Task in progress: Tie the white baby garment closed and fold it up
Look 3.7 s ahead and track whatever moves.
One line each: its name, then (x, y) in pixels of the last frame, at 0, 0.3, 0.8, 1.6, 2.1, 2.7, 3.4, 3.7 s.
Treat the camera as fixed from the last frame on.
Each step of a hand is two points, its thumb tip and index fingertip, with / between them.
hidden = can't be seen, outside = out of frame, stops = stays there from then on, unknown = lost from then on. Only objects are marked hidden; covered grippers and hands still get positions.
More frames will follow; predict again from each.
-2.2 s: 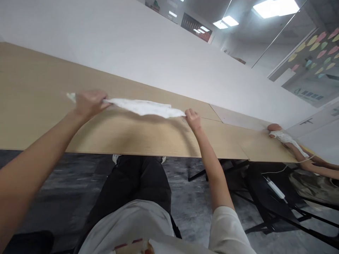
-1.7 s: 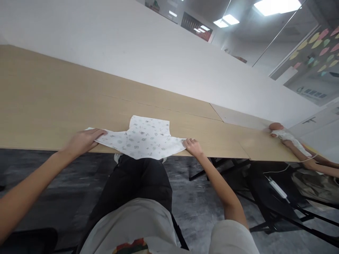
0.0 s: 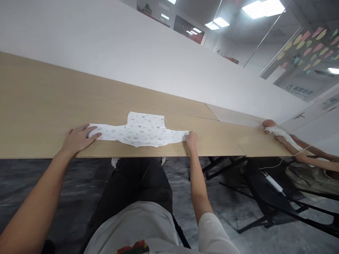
white patterned baby garment: (144, 131) (143, 131) (143, 130) (141, 130) (145, 130) (145, 130) (146, 129) (145, 122)
left hand: (99, 132)/(96, 127) (99, 132)/(95, 127) (99, 132)/(95, 128) (108, 118)/(104, 115) (132, 141)/(135, 137) (123, 138)/(127, 137) (129, 133)/(132, 132) (131, 113)/(128, 113)
right hand: (189, 135)/(188, 133) (162, 125)/(159, 122) (144, 132)/(143, 131) (142, 128)/(141, 132) (150, 130)/(151, 123) (168, 134)/(161, 133) (169, 130)/(165, 130) (164, 119)/(165, 117)

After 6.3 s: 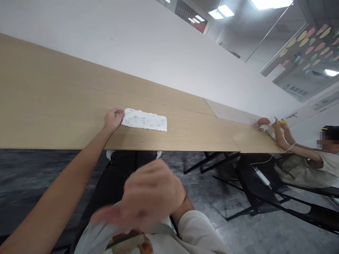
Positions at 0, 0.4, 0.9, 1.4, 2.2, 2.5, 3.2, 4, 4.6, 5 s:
white patterned baby garment: (144, 120) (144, 120) (145, 122) (144, 123) (152, 93) (145, 122) (141, 130) stops
left hand: (123, 114)/(124, 112) (126, 111)/(125, 109) (125, 113)/(126, 112) (127, 115)/(126, 113) (123, 58)/(114, 53) (126, 99)/(119, 93) (104, 107)/(106, 105) (142, 118)/(145, 117) stops
right hand: (95, 230)/(134, 210) (162, 112)/(162, 114) (163, 120)/(162, 118) (162, 121)/(161, 119) (186, 80)/(187, 85) (169, 107)/(174, 108) unknown

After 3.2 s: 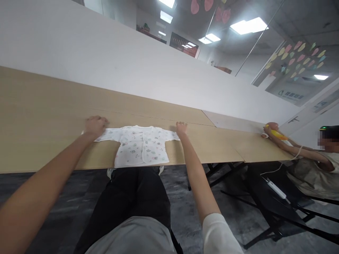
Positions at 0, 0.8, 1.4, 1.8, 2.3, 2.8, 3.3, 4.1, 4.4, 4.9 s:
left hand: (106, 125)/(108, 124) (143, 133)/(145, 132) (142, 132)/(144, 130) (143, 132)/(144, 131) (143, 134)/(144, 133) (144, 137)/(144, 138) (143, 136)/(143, 139) (146, 136)/(145, 138) (145, 137)/(144, 140) (146, 145)/(144, 146)

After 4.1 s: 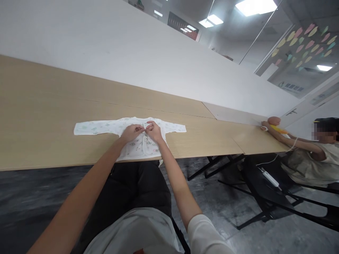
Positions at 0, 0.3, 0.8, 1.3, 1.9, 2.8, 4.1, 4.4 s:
left hand: (145, 129)/(144, 132) (144, 131)/(142, 134) (145, 139)/(143, 140) (142, 139)/(143, 141) (144, 139)/(143, 141) (144, 140)/(144, 140) (143, 131)/(146, 129) (141, 127)/(142, 125)
right hand: (146, 130)/(146, 124) (147, 129)/(148, 123) (145, 130)/(146, 128) (147, 141)/(146, 139) (148, 140)/(147, 138) (144, 139)/(147, 137) (149, 131)/(149, 131) (143, 122)/(145, 123)

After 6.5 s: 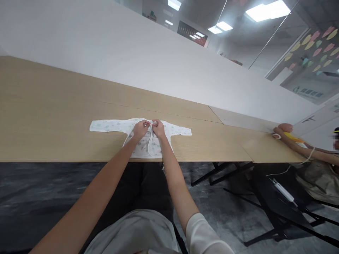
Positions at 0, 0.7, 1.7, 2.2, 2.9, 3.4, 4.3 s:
left hand: (149, 124)/(150, 124) (149, 125)/(150, 124) (147, 126)/(149, 125) (148, 131)/(150, 129) (146, 131)/(149, 130) (152, 133)/(151, 131) (151, 132)/(150, 126)
right hand: (154, 127)/(151, 122) (151, 127)/(151, 122) (155, 126)/(153, 123) (153, 128)/(149, 127) (147, 134)/(148, 130) (154, 132)/(152, 128) (151, 133)/(150, 129)

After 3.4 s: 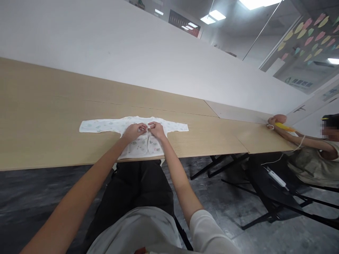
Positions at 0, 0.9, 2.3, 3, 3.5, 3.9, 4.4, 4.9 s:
left hand: (147, 131)/(147, 129) (146, 129)/(145, 123) (143, 130)/(145, 129) (148, 138)/(147, 139) (146, 137)/(146, 138) (146, 137)/(146, 138) (147, 139)/(147, 138) (145, 139)/(148, 136)
right hand: (149, 130)/(147, 126) (147, 131)/(145, 127) (148, 130)/(146, 130) (150, 138)/(147, 134) (150, 138)/(148, 132) (149, 138)/(147, 133) (148, 139)/(149, 135) (150, 138)/(150, 135)

